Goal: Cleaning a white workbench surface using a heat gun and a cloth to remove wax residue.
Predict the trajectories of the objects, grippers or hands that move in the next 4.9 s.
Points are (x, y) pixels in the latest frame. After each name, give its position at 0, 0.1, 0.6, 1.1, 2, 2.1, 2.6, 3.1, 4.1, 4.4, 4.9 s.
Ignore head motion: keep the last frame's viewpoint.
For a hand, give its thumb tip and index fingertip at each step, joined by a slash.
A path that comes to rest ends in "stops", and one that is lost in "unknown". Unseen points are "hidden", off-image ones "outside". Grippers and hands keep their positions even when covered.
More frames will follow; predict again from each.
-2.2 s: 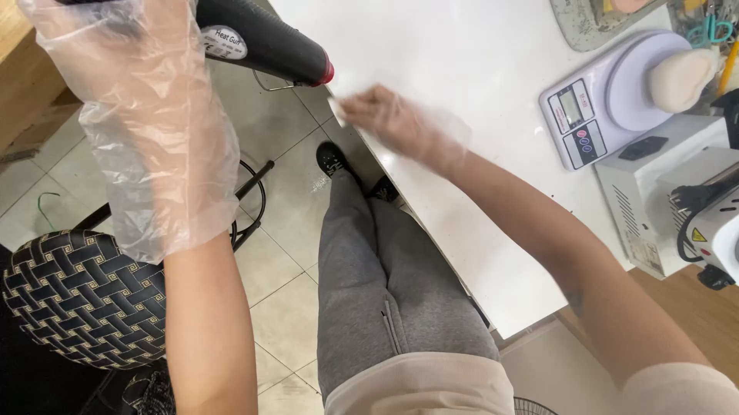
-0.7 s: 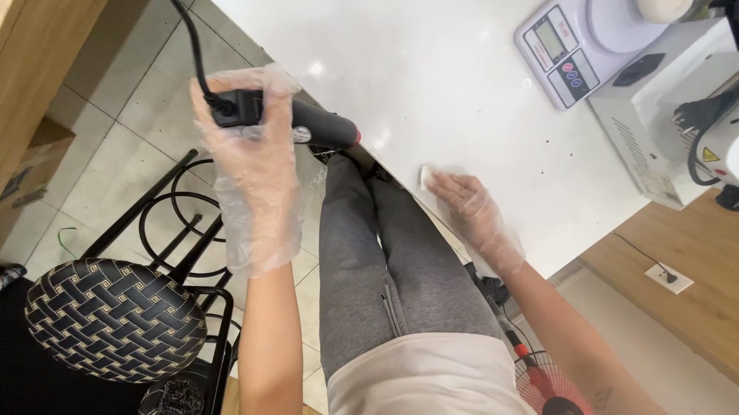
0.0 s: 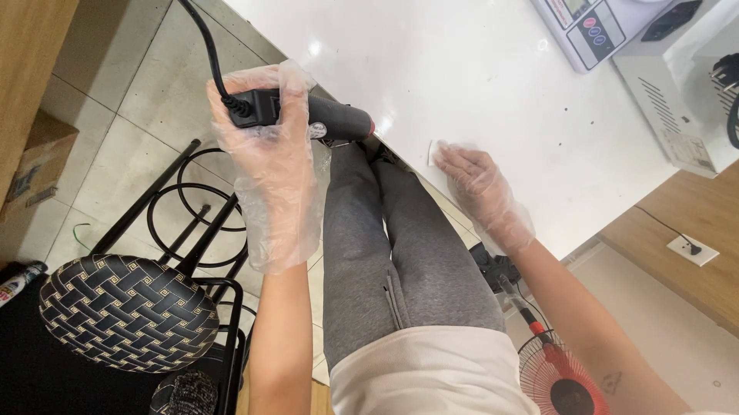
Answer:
black heat gun with red nozzle: (314, 115) (318, 114) (274, 97) (174, 76) (194, 54) (195, 52) (225, 75) (238, 93) (228, 61) (236, 40) outside
small white wiping cloth: (434, 152) (434, 153) (400, 153) (380, 155) (432, 139) (428, 127) (477, 130) (492, 158) (460, 150) (466, 144) (456, 151)
left hand: (300, 75)/(277, 86) (304, 74)/(282, 80) (254, 58)/(224, 66) (122, 38)/(74, 43) (122, 5)/(82, 15) outside/(83, 4) (154, 7)/(91, 16) (165, 12)/(72, 8) (176, 4)/outside outside outside
right hand: (455, 176)/(436, 165) (454, 178)/(435, 167) (425, 173)/(404, 162) (409, 130)/(379, 134) (432, 131)/(418, 121) (436, 133)/(429, 119) (486, 147)/(502, 125) (483, 176)/(493, 143) (473, 147)/(457, 137) (466, 138)/(459, 128) (463, 156)/(461, 146)

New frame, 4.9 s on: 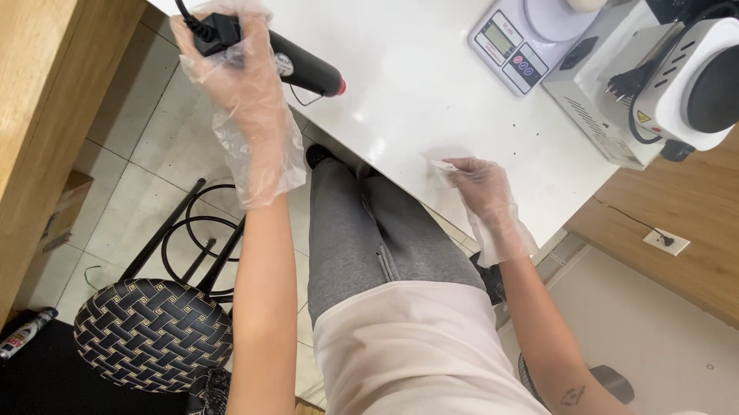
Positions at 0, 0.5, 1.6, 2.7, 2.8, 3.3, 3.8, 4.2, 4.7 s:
black heat gun with red nozzle: (281, 59) (287, 66) (238, 103) (294, 79) (305, 89) (185, 64) (163, 29) (196, 18) (201, 6)
small white wiping cloth: (442, 169) (433, 160) hidden hidden (395, 22) (313, 26) (387, 186) (320, 65) (340, 73)
left hand: (250, 15)/(199, 2) (271, 15)/(251, 23) (219, 70)/(196, 77) (291, 39)/(270, 53) (306, 50)/(283, 56) (164, 37)/(103, 25) (127, 31)/(85, 29) (133, 19)/(101, 20) outside
right hand: (448, 173)/(445, 165) (443, 166)/(443, 157) (432, 15)/(424, 8) (413, 27)/(417, 17) (406, 23)/(411, 16) (332, 34)/(330, 30) (380, 179)/(373, 181) (333, 68)/(330, 69) (363, 32)/(369, 31)

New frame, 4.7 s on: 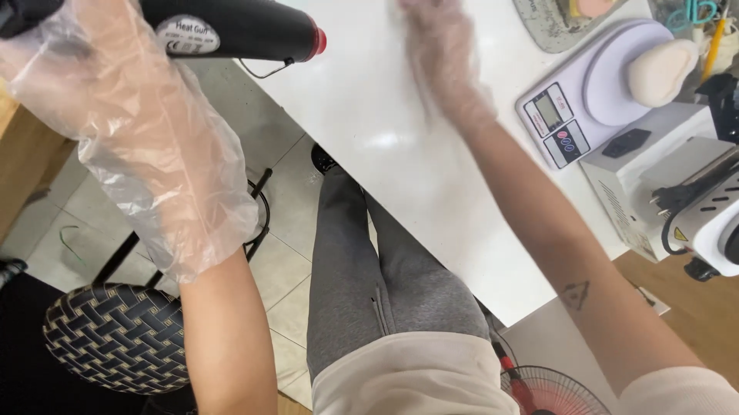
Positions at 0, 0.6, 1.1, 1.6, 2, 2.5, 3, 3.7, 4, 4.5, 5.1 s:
black heat gun with red nozzle: (191, 23) outside outside outside outside outside outside outside outside outside outside
small white wiping cloth: (371, 87) (400, 105) (397, 166) (427, 156) (456, 156) (515, 149) hidden hidden hidden outside hidden
lavender digital scale with heart-shaped mold: (595, 92) (595, 92) (595, 92) (595, 92) (595, 92) (609, 81) (604, 78) (541, 103) outside outside outside
left hand: (95, 0)/(65, 3) outside outside outside outside outside outside outside outside outside outside
right hand: (406, 35)/(412, 34) (403, 127)/(404, 103) (388, 183)/(397, 160) (421, 166)/(431, 150) (449, 159)/(476, 157) (544, 150)/(534, 142) (552, 119)/(546, 117) (504, 181)/(485, 189) (468, 34)/(459, 55) outside outside

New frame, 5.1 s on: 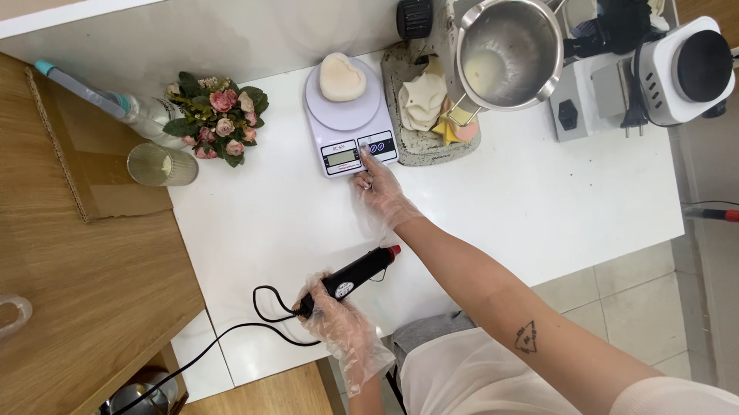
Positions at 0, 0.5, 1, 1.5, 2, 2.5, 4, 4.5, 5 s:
black heat gun with red nozzle: (346, 279) (344, 278) (340, 274) (344, 271) (352, 258) (360, 257) (466, 158) (478, 150) (480, 171)
lavender digital scale with heart-shaped mold: (349, 116) (341, 121) (327, 108) (328, 101) (336, 85) stops
left hand: (312, 283)/(312, 287) (311, 279)/(310, 285) (307, 276)/(307, 282) (310, 274)/(310, 280) (321, 260)/(318, 265) (329, 257)/(324, 262) (445, 153)/(430, 157) (461, 142)/(445, 144) (466, 153)/(453, 157)
right hand: (363, 149)/(363, 152) (354, 148)/(353, 161) (369, 124)/(374, 116) (370, 136)/(357, 105) (358, 155)/(316, 148) (325, 170)/(308, 150) (559, 237)/(564, 233) (561, 236)/(563, 227) (551, 248)/(548, 233)

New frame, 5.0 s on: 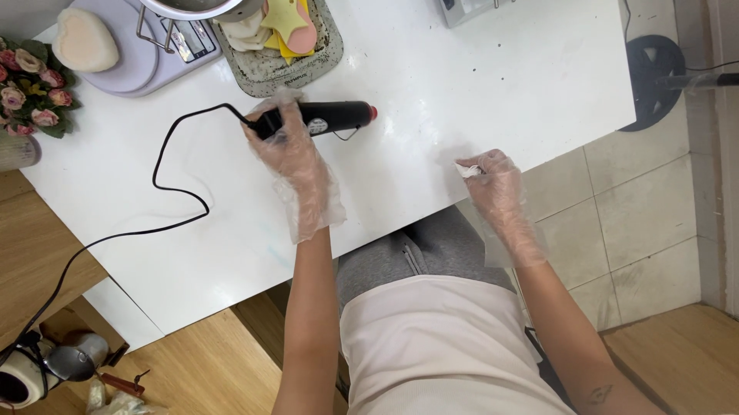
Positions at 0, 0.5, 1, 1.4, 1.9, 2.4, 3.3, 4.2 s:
black heat gun with red nozzle: (315, 118) (310, 114) (331, 97) (339, 123) (317, 80) (302, 132) (253, 193) (251, 214)
small white wiping cloth: (469, 171) (466, 173) (467, 175) (468, 177) (470, 173) (467, 175) (381, 165) (346, 94)
left hand: (282, 102)/(272, 111) (285, 101)/(274, 107) (298, 88)/(285, 93) (309, 109)/(299, 114) (283, 74)/(272, 81) (278, 117)/(267, 124) (215, 194)/(212, 203) (201, 228)/(205, 235)
right hand: (464, 179)/(458, 163) (462, 178)/(456, 164) (462, 181)/(457, 166) (464, 182)/(458, 169) (464, 178)/(460, 164) (466, 183)/(457, 168) (400, 182)/(378, 165) (358, 98)/(344, 100)

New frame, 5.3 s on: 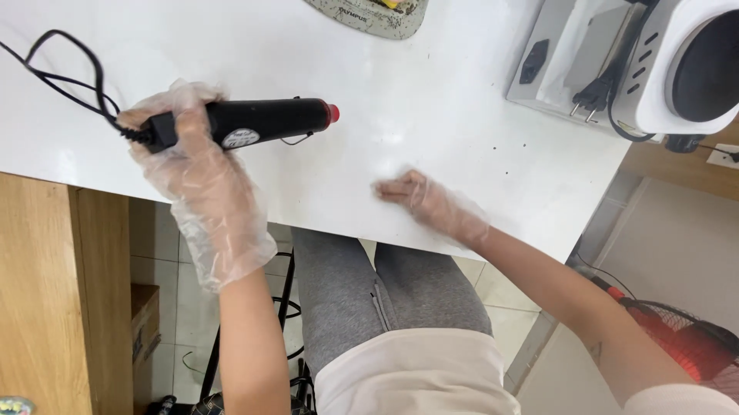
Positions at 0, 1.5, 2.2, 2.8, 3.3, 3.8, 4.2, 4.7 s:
black heat gun with red nozzle: (240, 122) (250, 148) (182, 196) (179, 194) (170, 194) (163, 195) (191, 197) (198, 208)
small white wiping cloth: (379, 189) (367, 53) (341, 172) (387, 51) (364, 196) (341, 175) (377, 205) (376, 134)
left hand: (195, 99)/(156, 103) (229, 121)/(205, 122) (135, 188)/(105, 191) (123, 188)/(96, 199) (112, 183)/(94, 189) (102, 191)/(92, 198) (129, 170)/(102, 174) (127, 184)/(96, 191)
right hand: (407, 172)/(390, 186) (376, 71)/(366, 62) (371, 145)/(351, 139) (391, 57)/(393, 49) (378, 186)/(366, 172) (348, 191)/(335, 186) (383, 207)/(372, 205) (383, 155)/(365, 144)

